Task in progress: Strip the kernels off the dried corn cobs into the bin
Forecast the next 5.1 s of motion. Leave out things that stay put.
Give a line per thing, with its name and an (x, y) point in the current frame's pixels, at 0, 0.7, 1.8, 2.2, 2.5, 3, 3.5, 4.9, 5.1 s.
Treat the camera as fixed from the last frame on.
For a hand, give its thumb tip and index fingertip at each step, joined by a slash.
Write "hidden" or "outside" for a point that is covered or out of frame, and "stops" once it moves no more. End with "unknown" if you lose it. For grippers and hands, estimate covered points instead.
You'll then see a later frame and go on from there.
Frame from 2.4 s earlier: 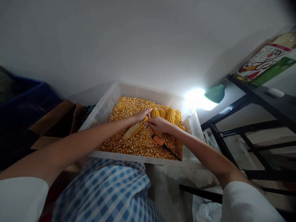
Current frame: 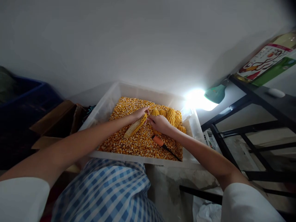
left hand: (150, 107)/(150, 114) (155, 119)/(149, 126) (149, 104)/(148, 117) (153, 108)/(149, 122) (147, 102)/(148, 116) (148, 104)/(149, 118) (152, 111)/(148, 121) (153, 119)/(149, 124) (153, 119)/(149, 122)
right hand: (149, 120)/(151, 122) (148, 130)/(150, 133) (149, 119)/(150, 123) (148, 121)/(150, 126) (149, 118)/(151, 123) (149, 120)/(150, 123) (149, 123)/(152, 125) (149, 128)/(151, 129) (148, 127)/(151, 129)

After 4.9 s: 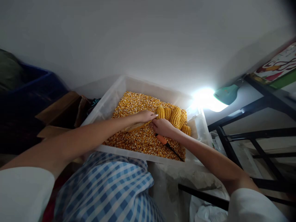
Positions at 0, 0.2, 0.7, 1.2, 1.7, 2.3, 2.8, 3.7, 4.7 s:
right hand: (153, 125)/(155, 126) (153, 124)/(155, 126) (152, 124)/(154, 125) (152, 125)/(154, 125) (151, 129)/(154, 130) (150, 131)/(153, 131) (152, 132)/(152, 130) (151, 132)/(151, 130) (149, 135)/(150, 132)

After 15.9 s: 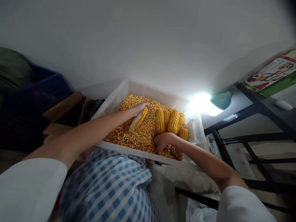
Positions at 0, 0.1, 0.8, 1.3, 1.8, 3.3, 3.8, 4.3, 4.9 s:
partly stripped corn cob: (139, 120) (139, 119) (140, 118) (141, 118) (141, 118) (139, 118) (145, 116) (149, 117) (150, 118)
green-handled metal pick: (158, 152) (158, 152) (153, 117) (153, 115) (153, 114) (155, 116) stops
left hand: (150, 104)/(150, 109) (150, 104)/(150, 109) (146, 98)/(149, 105) (148, 99)/(150, 106) (148, 98)/(151, 107) (154, 103)/(151, 108) (152, 102)/(152, 103) (156, 105)/(155, 107) (154, 105)/(153, 109)
right hand: (157, 152)/(164, 151) (157, 152)/(163, 152) (155, 120)/(156, 119) (153, 117)/(153, 115) (154, 117)/(153, 114) (157, 118)/(154, 117) (150, 118)/(152, 120) (148, 120)/(151, 117) (147, 122)/(154, 120)

